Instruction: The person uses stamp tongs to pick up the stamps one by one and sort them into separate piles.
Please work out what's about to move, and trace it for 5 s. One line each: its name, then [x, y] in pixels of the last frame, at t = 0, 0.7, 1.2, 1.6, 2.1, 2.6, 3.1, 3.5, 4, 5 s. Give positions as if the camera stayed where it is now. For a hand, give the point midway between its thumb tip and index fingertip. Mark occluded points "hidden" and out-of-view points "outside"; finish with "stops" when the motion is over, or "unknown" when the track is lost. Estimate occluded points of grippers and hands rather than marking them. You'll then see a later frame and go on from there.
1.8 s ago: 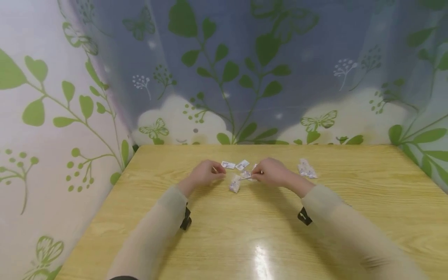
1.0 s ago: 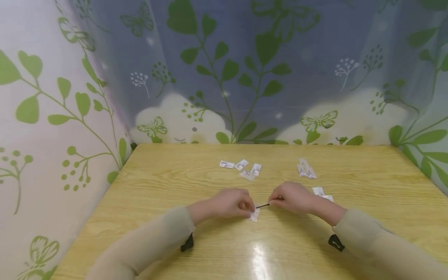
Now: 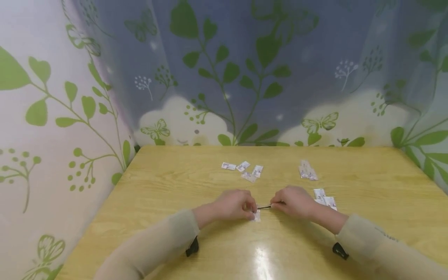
metal stamp tongs: [269, 207] [295, 187] [342, 167] [337, 160] [331, 162] [328, 165] [329, 165] [320, 162] [282, 170] [268, 177]
pale pinkish stamp: [257, 215] [278, 192] [321, 169] [320, 164] [315, 167] [313, 170] stops
left hand: [253, 212] [242, 173] stops
right hand: [270, 203] [295, 186] [338, 167] [333, 158] [327, 160] [325, 163] [326, 164] [317, 162] [281, 170] [267, 177]

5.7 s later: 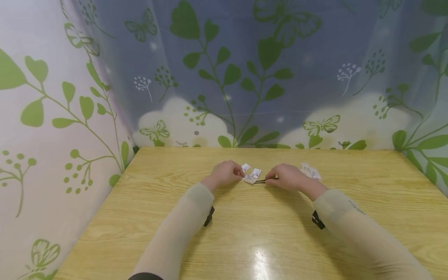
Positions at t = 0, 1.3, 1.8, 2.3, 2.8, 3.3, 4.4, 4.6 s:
metal stamp tongs: [265, 180] [265, 180] [274, 188] [277, 207] [276, 209] [273, 202] stops
pale pinkish stamp: [249, 180] [249, 180] [254, 188] [259, 210] stops
left hand: [241, 176] [241, 176] [243, 180] [253, 200] [252, 205] stops
right hand: [264, 180] [264, 179] [274, 186] [278, 205] [276, 205] [272, 200] stops

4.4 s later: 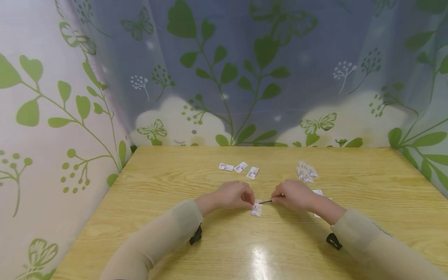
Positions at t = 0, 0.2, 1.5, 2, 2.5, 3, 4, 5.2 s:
metal stamp tongs: [270, 201] [269, 199] [286, 200] [323, 180] [342, 172] [335, 178] [336, 173] [270, 171]
pale pinkish stamp: [256, 208] [257, 207] [270, 199] [306, 176] [325, 169] [319, 176] stops
left hand: [251, 203] [252, 202] [251, 186] [247, 173] stops
right hand: [271, 198] [269, 197] [286, 198] [320, 180] [338, 172] [330, 177] [330, 173] [268, 170]

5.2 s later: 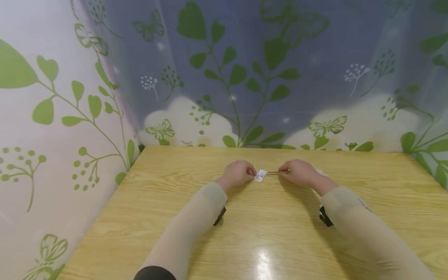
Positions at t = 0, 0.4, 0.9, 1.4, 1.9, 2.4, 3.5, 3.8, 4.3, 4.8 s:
metal stamp tongs: [277, 173] [274, 173] [277, 172] [285, 186] [282, 206] [278, 207] [280, 213] [280, 213] [299, 205] [325, 208]
white printed stamp: [260, 176] [260, 175] [262, 175] [268, 190] [266, 213] [264, 215] [264, 214] [264, 213] [280, 204] [304, 205]
left hand: [253, 175] [253, 175] [254, 174] [255, 185] [260, 205] [260, 212] [259, 212] [259, 209] [247, 174] [244, 170]
right hand: [276, 172] [273, 172] [277, 171] [284, 184] [282, 203] [278, 204] [278, 212] [279, 211] [297, 202] [320, 206]

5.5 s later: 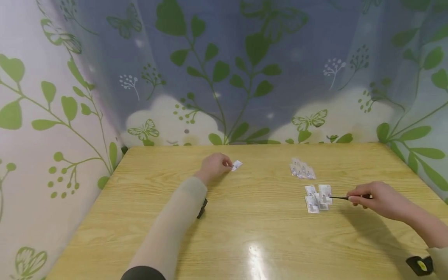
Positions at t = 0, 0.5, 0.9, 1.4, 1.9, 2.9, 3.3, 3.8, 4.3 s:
metal stamp tongs: [347, 198] [347, 215] [343, 214] [346, 214] [341, 194] [257, 164] [253, 164] [250, 163] [248, 164]
white printed stamp: [325, 194] [325, 213] stops
right hand: [341, 197] [340, 212] [337, 212] [340, 212] [334, 193] [256, 165] [253, 164] [249, 164] [248, 164]

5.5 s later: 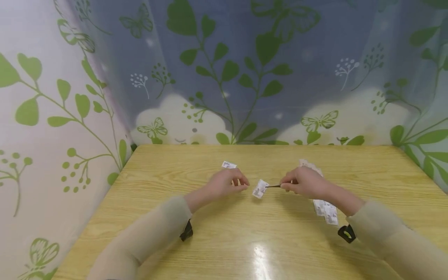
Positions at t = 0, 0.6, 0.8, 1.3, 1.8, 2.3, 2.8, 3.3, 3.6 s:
metal stamp tongs: [279, 186] [273, 201] [273, 201] [271, 199] [272, 203] [276, 201] [294, 191] [324, 197] [342, 200]
white printed stamp: [260, 189] [257, 206] [257, 207] [257, 205] [257, 206] [261, 204] [277, 191] [303, 195] [320, 198]
left hand: [246, 184] [252, 203] [252, 203] [253, 204] [252, 204] [252, 198] [234, 169] [224, 163] [224, 164]
right hand: [278, 184] [273, 198] [272, 198] [271, 197] [272, 201] [276, 197] [293, 189] [320, 195] [338, 198]

